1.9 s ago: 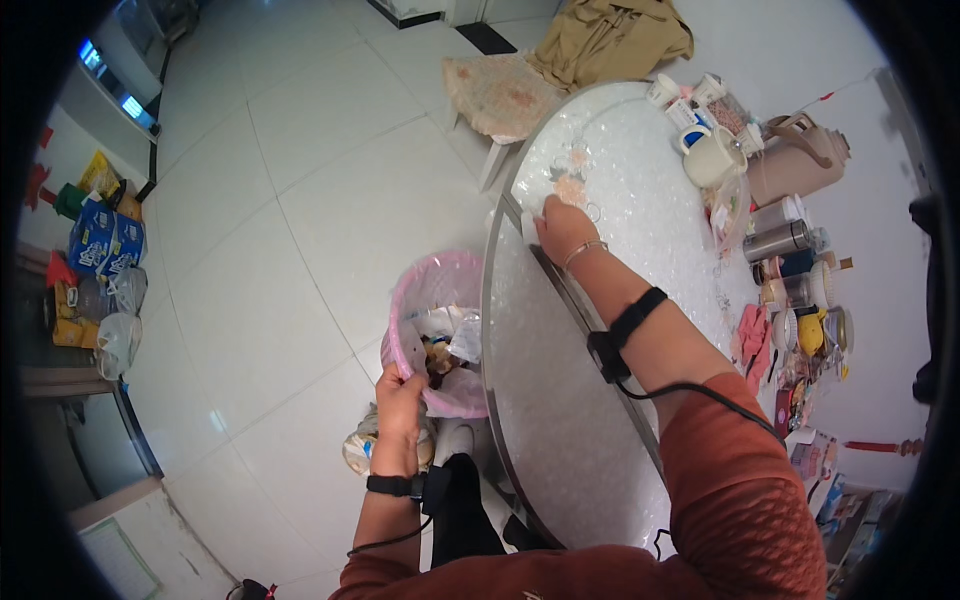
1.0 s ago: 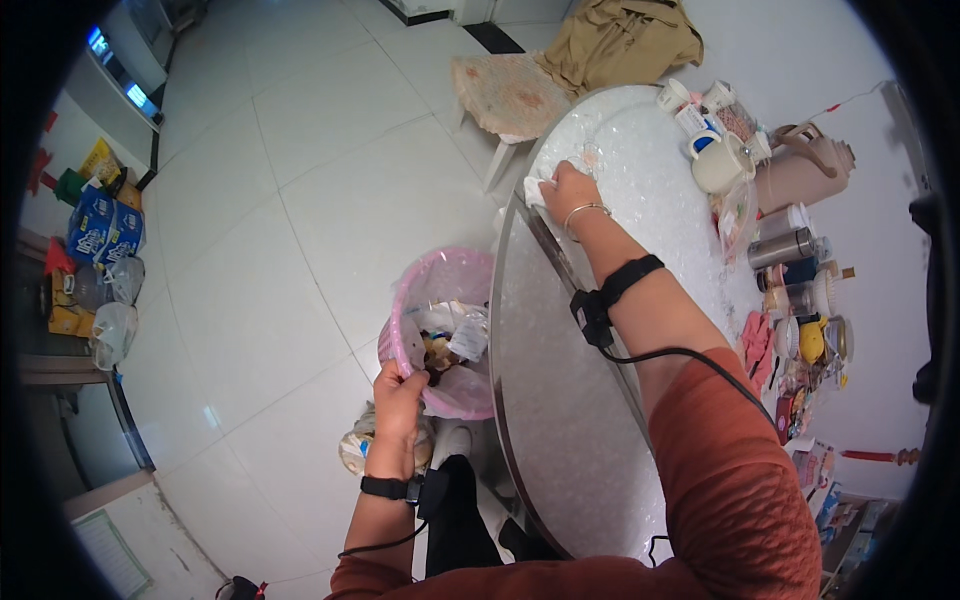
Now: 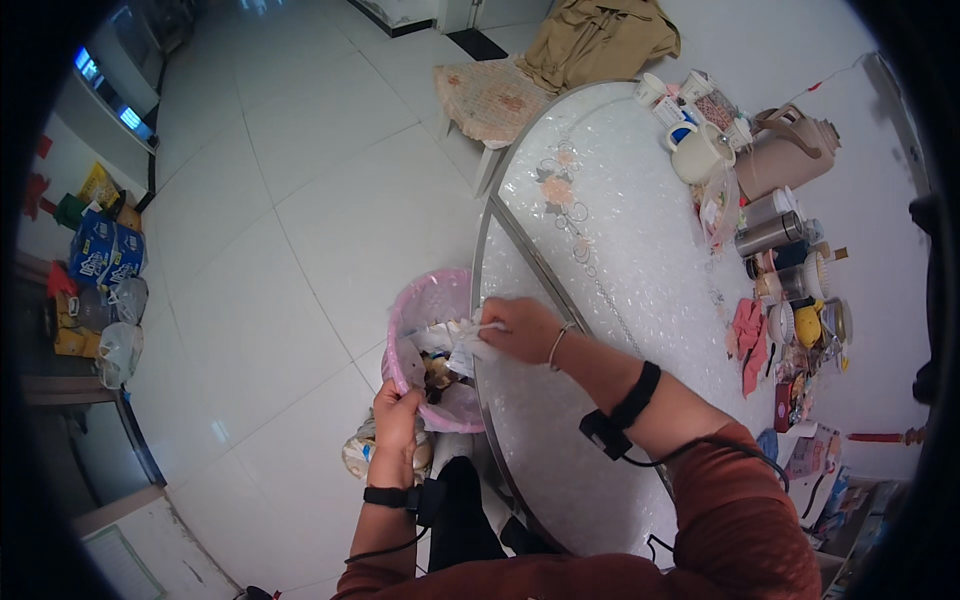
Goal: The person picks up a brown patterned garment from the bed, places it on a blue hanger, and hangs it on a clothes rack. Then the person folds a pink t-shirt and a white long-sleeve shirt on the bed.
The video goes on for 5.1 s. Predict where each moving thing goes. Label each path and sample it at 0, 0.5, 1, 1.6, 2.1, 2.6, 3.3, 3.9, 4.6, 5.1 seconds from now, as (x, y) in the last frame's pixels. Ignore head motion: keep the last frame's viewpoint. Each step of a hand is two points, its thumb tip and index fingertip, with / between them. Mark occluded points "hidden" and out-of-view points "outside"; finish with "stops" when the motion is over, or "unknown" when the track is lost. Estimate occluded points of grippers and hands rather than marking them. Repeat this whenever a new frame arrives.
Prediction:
pink waste basket with plastic liner: (437, 352) (439, 384) (449, 444) (462, 471) (446, 433) (444, 408) (433, 382) (446, 437) (471, 496) (463, 474)
white wipe: (477, 333) (480, 367) (521, 245) (606, 370) (525, 244) (528, 234) (464, 401) (525, 340) (657, 477) (582, 332)
left hand: (418, 393)/(419, 384) (428, 425)/(425, 418) (422, 481)/(422, 474) (441, 497)/(440, 488) (428, 469)/(428, 458) (431, 451)/(430, 439) (419, 429)/(420, 416) (417, 477)/(418, 465) (443, 523)/(444, 512) (437, 504)/(440, 490)
right hand: (483, 329)/(490, 327) (494, 365)/(497, 359) (528, 259)/(532, 251) (617, 370)/(618, 362) (533, 247)/(539, 242) (530, 242)/(536, 240) (466, 395)/(465, 387) (534, 335)/(534, 327) (661, 474)/(667, 467) (588, 338)/(598, 333)

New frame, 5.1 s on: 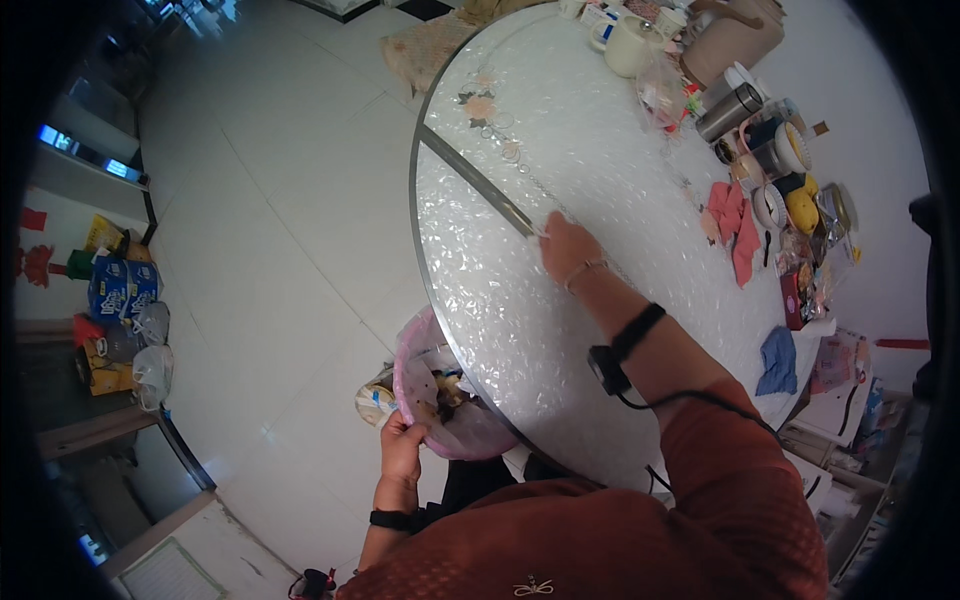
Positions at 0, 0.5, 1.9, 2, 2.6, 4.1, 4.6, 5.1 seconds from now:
pink waste basket with plastic liner: (446, 393) (422, 350) (526, 489) (526, 489) (541, 492) (532, 487) (522, 476) (525, 483)
white wipe: (538, 234) (453, 148) (743, 421) (738, 419) (691, 437) (707, 431) (730, 418) (668, 399)
left hand: (424, 426)/(425, 412) (411, 393)/(411, 380) (486, 515)/(485, 504) (487, 515)/(486, 504) (504, 516)/(502, 505) (490, 509)/(489, 500) (490, 504)/(484, 482) (493, 505)/(488, 498)
right hand: (546, 239)/(555, 232) (459, 153)/(470, 146) (737, 422)/(742, 417) (735, 425)/(740, 421) (692, 443)/(699, 434) (737, 430)/(725, 427) (724, 427)/(726, 422) (671, 401)/(670, 398)

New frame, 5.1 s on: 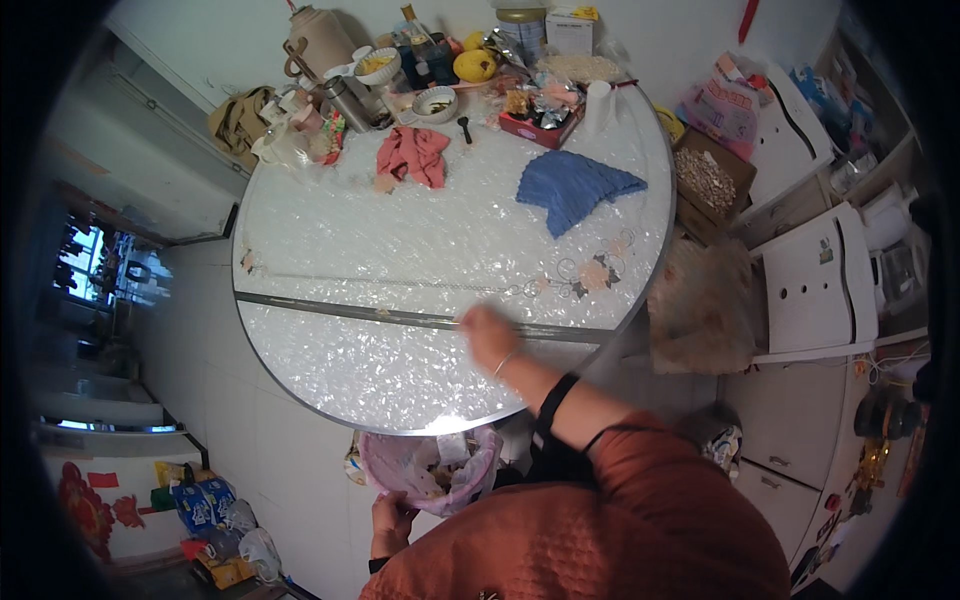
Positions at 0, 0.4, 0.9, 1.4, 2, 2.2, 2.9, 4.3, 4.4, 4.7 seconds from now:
pink waste basket with plastic liner: (429, 466) (428, 471) (429, 470) (429, 468) (408, 472) (401, 464) (378, 458) (365, 458) (366, 463) (367, 449)
white wipe: (465, 324) (551, 213) (482, 283) (573, 199) (410, 368) (562, 263) (506, 341) (352, 419) (341, 443) (434, 313)
blue cloth: (574, 187) (578, 181) (607, 156) stops
left hand: (401, 494)/(398, 489) (401, 502)/(398, 494) (401, 496)/(398, 491) (405, 498)/(402, 491) (380, 499)/(377, 491) (377, 488)/(375, 481) (350, 480)/(350, 471) (344, 474)/(343, 465) (342, 475)/(342, 466) (354, 471)/(354, 463)
right hand: (467, 323)/(472, 321) (561, 223)/(550, 208) (489, 297)/(482, 284) (555, 203)/(562, 204) (428, 361)/(422, 361) (551, 270)/(550, 263) (523, 344)/(513, 333) (360, 423)/(356, 420) (348, 437)/(343, 435) (430, 312)/(435, 304)

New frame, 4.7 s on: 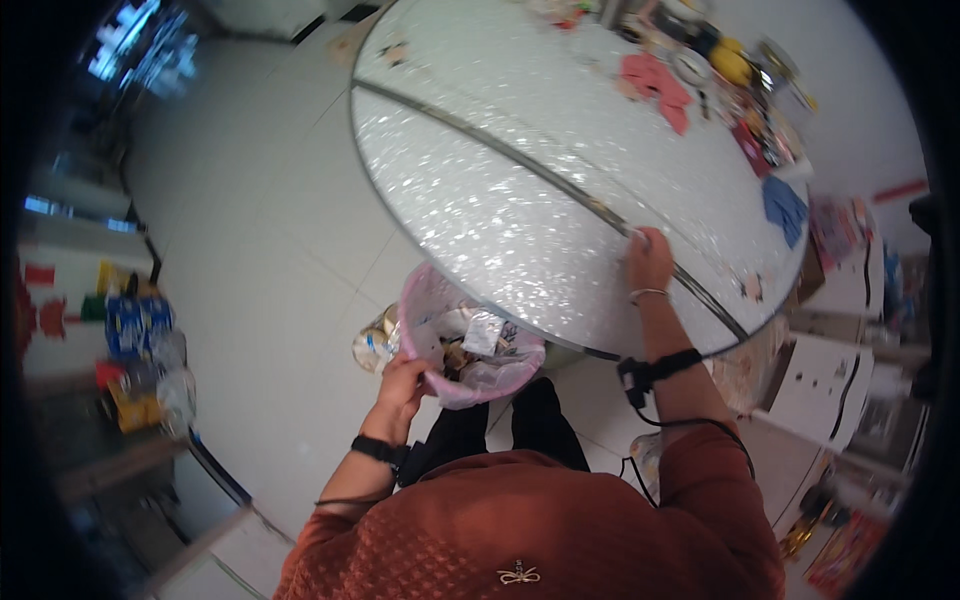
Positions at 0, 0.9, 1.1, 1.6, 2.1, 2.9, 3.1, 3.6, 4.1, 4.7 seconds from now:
pink waste basket with plastic liner: (465, 342) (449, 257) (455, 251) (439, 251) stops
white wipe: (638, 235) (674, 243) (676, 242) (666, 242) (630, 234) (718, 343) (694, 367) (613, 363) (582, 340) (572, 341)
left hand: (429, 363)/(429, 352) (484, 269)/(482, 276) (487, 263)/(487, 267) (473, 307)/(477, 306) (408, 359)/(411, 360) (628, 355)/(624, 348) (701, 371)/(693, 352) (596, 366)/(601, 360) (514, 344)/(534, 328) (486, 353)/(532, 348)
right hand: (638, 233)/(640, 228) (668, 247)/(675, 243) (674, 250)/(678, 245) (664, 249)/(669, 243) (625, 242)/(627, 237) (737, 345)/(732, 334) (726, 363)/(717, 351) (662, 341)/(646, 328) (669, 312)/(657, 303) (656, 312)/(627, 294)

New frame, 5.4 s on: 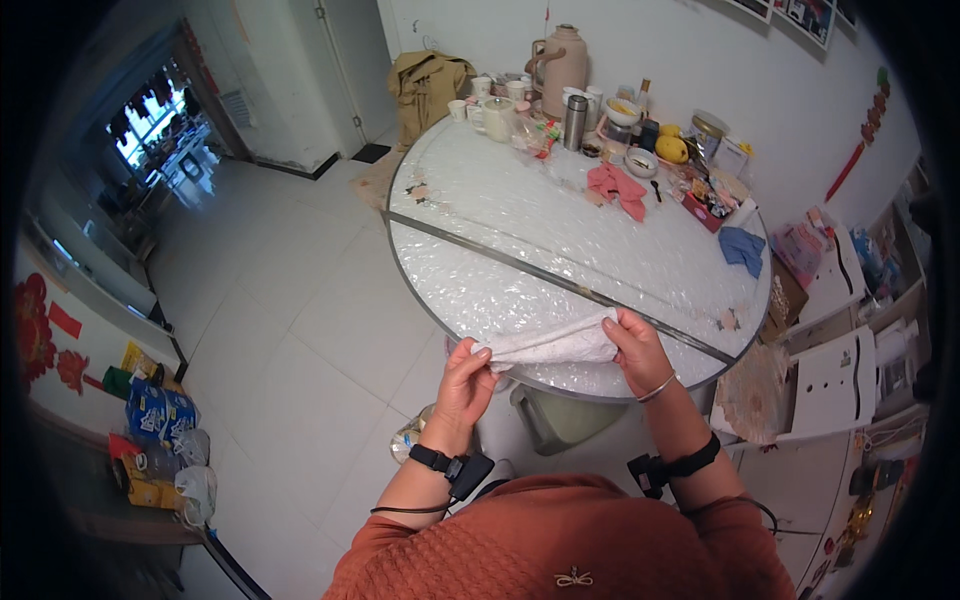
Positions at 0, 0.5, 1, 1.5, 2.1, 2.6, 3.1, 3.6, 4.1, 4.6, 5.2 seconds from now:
white wipe: (552, 342) (572, 340) (553, 339) (555, 340) (553, 344) (567, 335) (579, 313) stops
left hand: (489, 350)/(483, 348) (523, 330)/(520, 333) (504, 358)/(499, 356) (519, 346)/(510, 348) (521, 348)/(512, 351) (596, 373)/(587, 335) (591, 294)/(576, 266) (692, 445)/(709, 409) (615, 413)/(652, 419) (725, 484)/(730, 482) (632, 524)/(634, 553)
right hand: (606, 322)/(599, 321) (623, 327)/(624, 327) (611, 349)/(612, 340) (593, 348)/(597, 346) (585, 354)/(581, 339) (639, 350)/(638, 346) (677, 364)/(673, 362) (688, 408)/(647, 383) (671, 436)/(629, 457) (764, 457)/(748, 459) (758, 486)/(744, 491)

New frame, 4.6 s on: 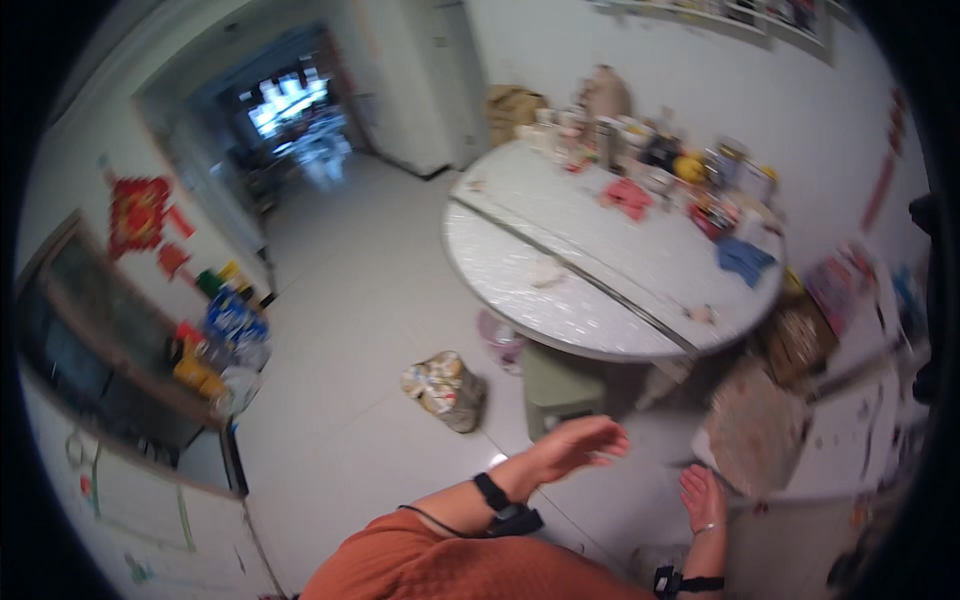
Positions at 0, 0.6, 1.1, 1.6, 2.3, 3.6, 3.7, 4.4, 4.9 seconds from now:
left hand: (603, 418)/(620, 431) (497, 411)/(492, 447) (287, 520)/(303, 543) outside outside unknown
right hand: (711, 467)/(695, 468) (698, 504)/(682, 506) (534, 428)/(522, 437) (414, 468)/(412, 477) (291, 570)/(298, 577) unknown

